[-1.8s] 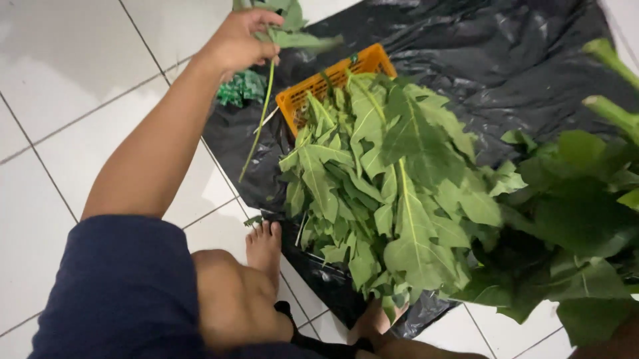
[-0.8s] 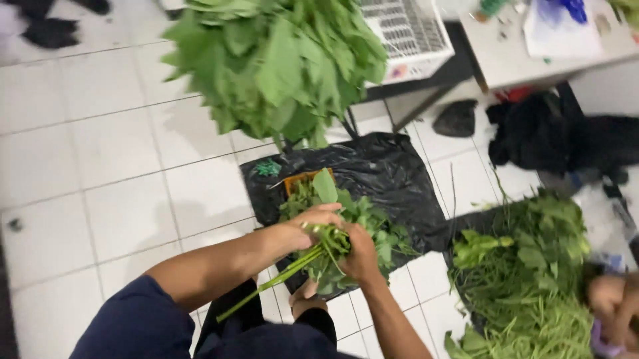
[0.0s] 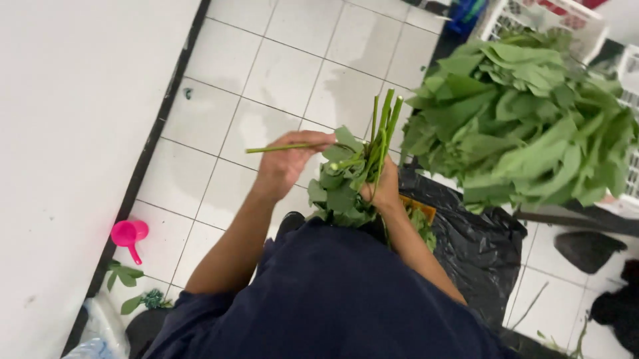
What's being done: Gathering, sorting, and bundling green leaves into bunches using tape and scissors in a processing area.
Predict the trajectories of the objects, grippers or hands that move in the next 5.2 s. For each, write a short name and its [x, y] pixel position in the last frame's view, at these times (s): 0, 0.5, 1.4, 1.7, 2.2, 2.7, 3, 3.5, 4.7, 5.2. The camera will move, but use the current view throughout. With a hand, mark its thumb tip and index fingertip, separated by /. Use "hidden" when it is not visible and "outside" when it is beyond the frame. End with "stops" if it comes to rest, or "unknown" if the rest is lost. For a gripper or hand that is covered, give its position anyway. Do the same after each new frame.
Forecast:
large bunch of leafy green stalks: [357, 175] [348, 73] outside outside outside outside outside [545, 15] hidden hidden
white plastic crate filled with greens: [529, 90] [529, 90] [529, 90] [529, 90] [529, 90] [529, 90] [529, 90] [529, 90] [566, 41] [545, 36]
left hand: [294, 148]/[324, 141] [260, 13]/[315, 27] outside outside outside outside outside outside/[580, 8] outside/[588, 25] [577, 6]/[574, 24]
right hand: [351, 179]/[364, 153] [343, 80]/[351, 60] outside outside outside outside outside outside [527, 4]/[495, 1] [504, 27]/[482, 32]

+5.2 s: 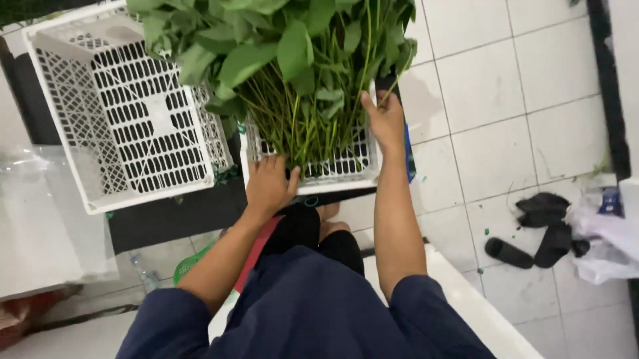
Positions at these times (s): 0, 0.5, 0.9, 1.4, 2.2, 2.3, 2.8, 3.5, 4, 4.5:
white plastic crate filled with greens: [310, 110] [308, 120] [310, 125] [315, 130] [346, 117] [338, 100] stops
left hand: [298, 169]/[284, 160] [303, 177]/[286, 169] [296, 186]/[282, 177] [264, 218]/[264, 212] [214, 236]/[212, 237] [214, 235]/[212, 238] [209, 231]/[205, 239] [206, 232]/[204, 237] [192, 232]/[192, 233] [202, 232]/[200, 233]
right hand: [360, 95]/[374, 96] [348, 122]/[359, 102] [328, 146]/[336, 125] [306, 163]/[319, 145] [320, 155]/[331, 166] [318, 157]/[330, 166] [318, 159]/[326, 161] [312, 161]/[324, 157] [305, 153]/[320, 150] [298, 164]/[317, 154]

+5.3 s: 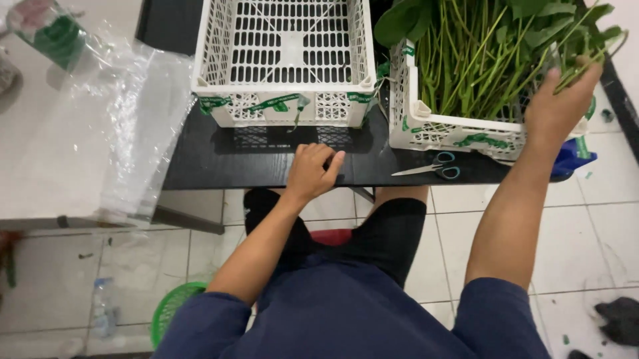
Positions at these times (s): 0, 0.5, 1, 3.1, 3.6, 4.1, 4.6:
small bunch of leafy green stalks: [584, 50] hidden hidden hidden [278, 21] outside [320, 23]
left hand: [342, 154]/[334, 163] [350, 150]/[340, 159] outside unknown

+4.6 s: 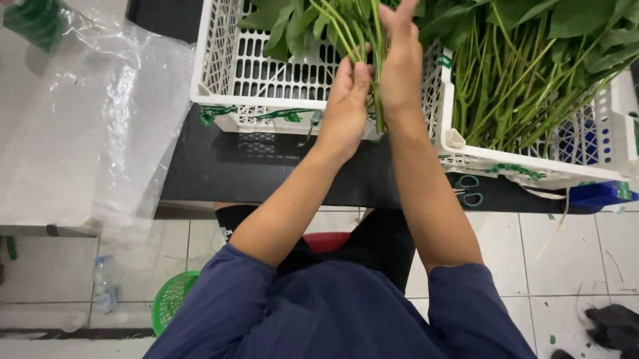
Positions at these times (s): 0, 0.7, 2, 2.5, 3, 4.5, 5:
small bunch of leafy green stalks: [344, 35] [360, 50] [411, 51] [409, 53] [377, 48] outside outside
strip of green printed tape: hidden hidden outside [622, 196] [586, 189] outside outside
left hand: [359, 63]/[363, 48] [405, 91]/[388, 67] [422, 93]/[413, 71] [418, 100]/[411, 76] [400, 101]/[383, 72] outside outside
right hand: [408, 19]/[376, 11] [436, 60]/[468, 16] outside [608, 210]/[591, 218] [582, 194]/[596, 221] outside outside

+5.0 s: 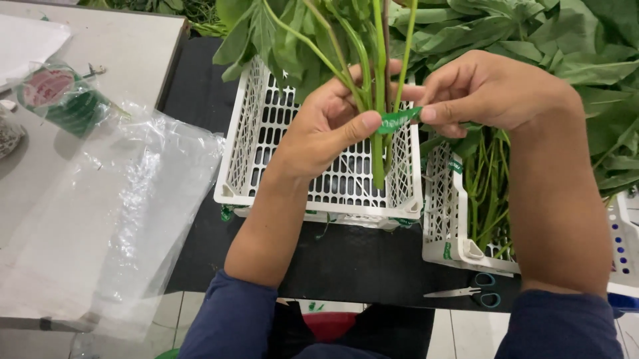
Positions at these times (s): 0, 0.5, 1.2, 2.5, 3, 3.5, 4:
small bunch of leafy green stalks: [344, 50] [357, 69] [285, 57] [290, 65] [286, 78] [268, 71] [262, 65]
strip of green printed tape: [398, 120] [397, 141] [348, 57] [357, 70] [374, 69] [373, 78] [371, 80]
left hand: [381, 117]/[396, 67] [385, 137]/[406, 92] [337, 66]/[335, 36] [347, 76]/[342, 53] [356, 77]/[361, 54] [361, 85]/[359, 61] [362, 70]/[366, 69]
right hand: [424, 121]/[429, 134] [416, 134]/[424, 132] [371, 106]/[380, 134] [339, 94]/[341, 94] [369, 77]/[368, 75] [370, 86]/[375, 77] [368, 95]/[375, 84]

